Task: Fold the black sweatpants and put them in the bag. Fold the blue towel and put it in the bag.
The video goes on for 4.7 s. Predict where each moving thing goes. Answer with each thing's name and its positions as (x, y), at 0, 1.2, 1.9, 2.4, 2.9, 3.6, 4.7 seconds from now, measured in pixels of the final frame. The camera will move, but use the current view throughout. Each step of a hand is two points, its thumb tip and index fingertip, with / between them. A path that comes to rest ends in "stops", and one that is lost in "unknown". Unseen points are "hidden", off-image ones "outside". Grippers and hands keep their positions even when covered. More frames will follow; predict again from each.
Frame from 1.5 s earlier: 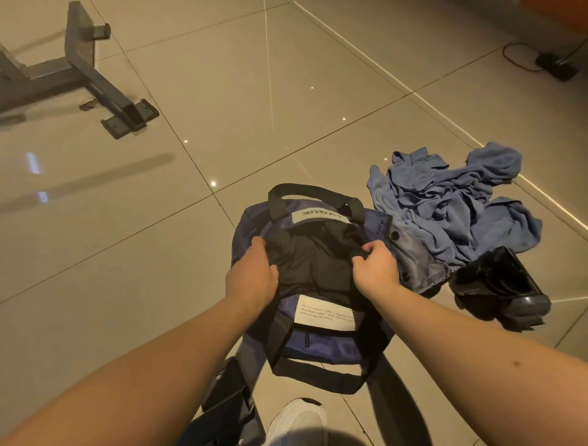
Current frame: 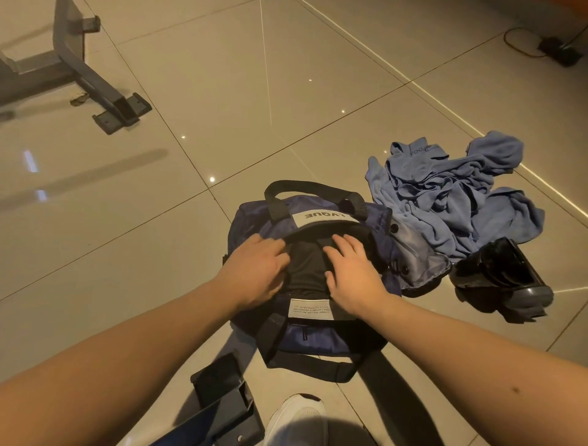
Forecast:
black sweatpants: (310, 262) (322, 265) (356, 280) (356, 280) (356, 280) (356, 280) hidden
blue towel: (441, 204) (441, 204) (446, 204) (445, 205) (545, 158) hidden hidden
left hand: (289, 269)/(287, 259) (300, 252)/(295, 241) (407, 225)/(402, 226) (431, 216)/(432, 205) (551, 103)/(541, 92) unknown
right hand: (327, 269)/(325, 245) (306, 300)/(314, 274) (451, 234)/(443, 221) (449, 213)/(441, 213) outside unknown

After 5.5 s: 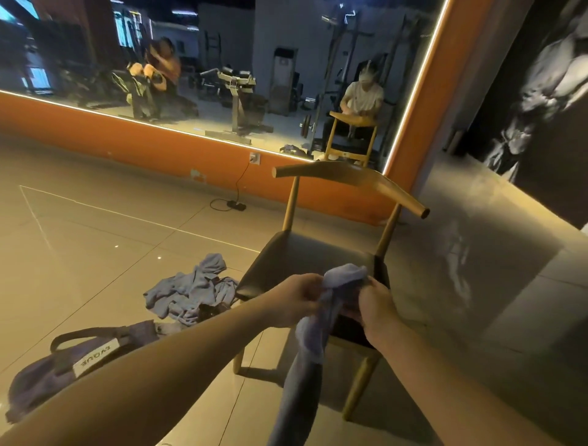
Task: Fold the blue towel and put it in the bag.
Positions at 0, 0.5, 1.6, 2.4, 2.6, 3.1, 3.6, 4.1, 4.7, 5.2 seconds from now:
blue towel: (312, 340) (287, 344) (288, 342) (313, 289) (316, 288) (316, 296) (313, 282) (310, 307) (305, 324) (300, 319)
left hand: (326, 305)/(331, 289) (302, 291)/(309, 294) (245, 280)/(243, 287) (289, 223)/(286, 228) (292, 225)/(290, 231) (299, 236)/(297, 231) (283, 275)/(277, 272) (281, 341)/(277, 329) (255, 392)/(254, 387) (261, 375)/(262, 376)
right hand: (353, 277)/(341, 280) (320, 286)/(315, 296) (355, 286)/(356, 294) (376, 242)/(375, 242) (368, 243)/(368, 243) (353, 255)/(358, 243) (349, 286)/(349, 281) (315, 376)/(334, 358) (323, 424)/(326, 418) (329, 419)/(333, 414)

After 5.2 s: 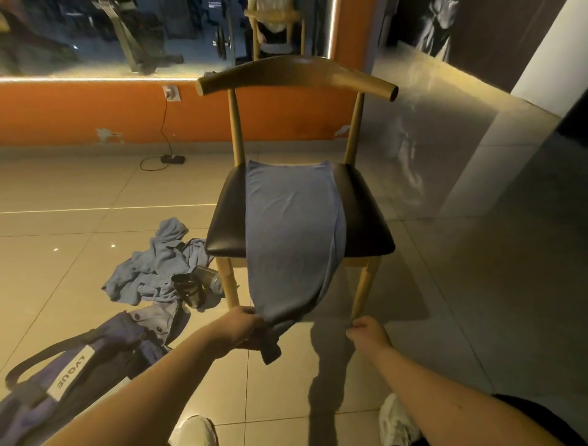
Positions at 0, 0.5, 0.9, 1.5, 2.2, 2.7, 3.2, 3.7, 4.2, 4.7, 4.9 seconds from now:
blue towel: (290, 253) (294, 257) (295, 255) (292, 266) (310, 250) (308, 228) (314, 223) (307, 213) (301, 208) (301, 217) (301, 215)
left hand: (268, 325)/(269, 325) (260, 304)/(269, 301) (258, 310)/(266, 306) (235, 301)/(234, 300) (214, 307)/(235, 282) (230, 281)/(254, 254) (253, 243)/(252, 227) (244, 180)/(246, 189) (247, 151)/(246, 157) (259, 169)/(255, 169) (263, 168)/(260, 167)
right hand: (348, 336)/(351, 330) (320, 338)/(311, 340) (321, 337)/(310, 339) (338, 338)/(331, 341) (429, 304)/(406, 294) (414, 246)/(401, 248) (410, 208)/(398, 214) (366, 177)/(364, 183) (336, 153)/(339, 158) (329, 167)/(330, 167) (328, 166)/(330, 164)

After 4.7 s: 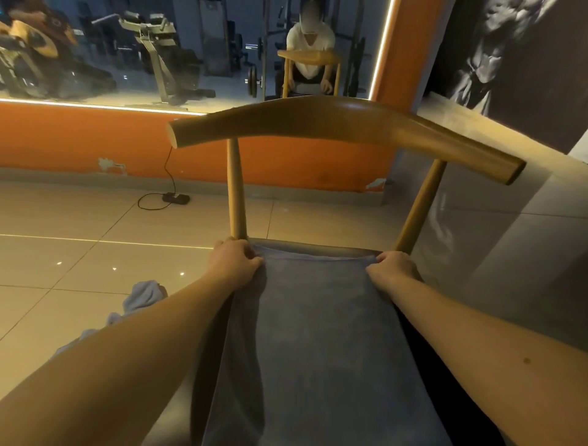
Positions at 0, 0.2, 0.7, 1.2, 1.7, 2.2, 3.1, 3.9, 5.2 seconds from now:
blue towel: (320, 345) (322, 342) (327, 335) hidden hidden hidden hidden (308, 416) (300, 361)
left hand: (262, 256)/(256, 256) (268, 256)/(265, 253) (249, 206)/(241, 211) (146, 109)/(134, 133) outside outside/(7, 145) (187, 120)/(187, 120) (224, 375)/(208, 382) (244, 254)/(243, 242)
right hand: (372, 263)/(373, 261) (370, 261)/(372, 257) (391, 228)/(401, 222) (542, 174)/(553, 148) outside outside (497, 93)/(496, 96) (392, 335)/(399, 353) (328, 276)/(343, 256)

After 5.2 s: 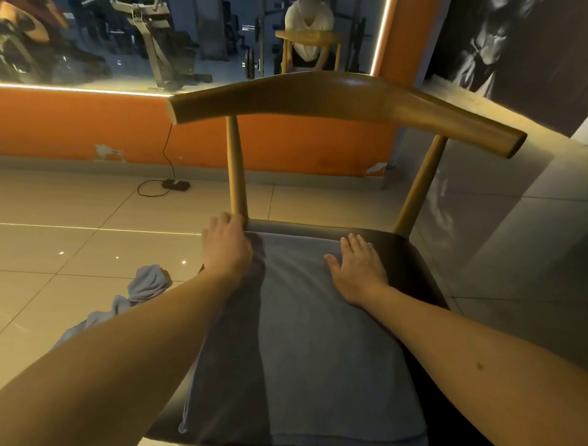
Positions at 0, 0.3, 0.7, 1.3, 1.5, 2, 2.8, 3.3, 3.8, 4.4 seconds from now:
blue towel: (303, 331) (303, 336) (303, 336) (303, 336) (303, 336) (307, 380) (303, 310) (305, 306) (297, 310) (293, 308)
left hand: (246, 233)/(245, 221) (296, 261)/(284, 232) (290, 262)/(279, 233) outside/(257, 379) outside/(239, 406) outside (240, 260)/(235, 263) (239, 250)/(225, 249) (271, 328)/(252, 278) (364, 356)/(338, 301)
right hand: (329, 253)/(344, 235) (310, 260)/(322, 236) (319, 258)/(330, 236) outside/(368, 375) outside/(382, 403) outside (369, 270)/(364, 265) (369, 264)/(377, 254) (329, 300)/(342, 269) (346, 273)/(344, 257)

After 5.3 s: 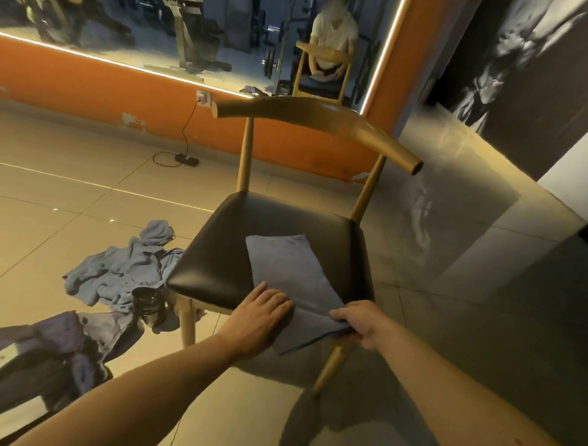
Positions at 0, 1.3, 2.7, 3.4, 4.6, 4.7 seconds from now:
blue towel: (294, 290) (289, 265) (287, 277) (228, 337) (2, 407) (1, 406)
left hand: (282, 341)/(296, 304) (263, 238)/(258, 239) (274, 258)/(265, 253) (220, 337)/(211, 327) outside outside
right hand: (328, 316)/(329, 317) (312, 239)/(310, 252) (306, 271)/(326, 254) (247, 331)/(260, 315) (7, 417)/(13, 386) (9, 414)/(10, 386)

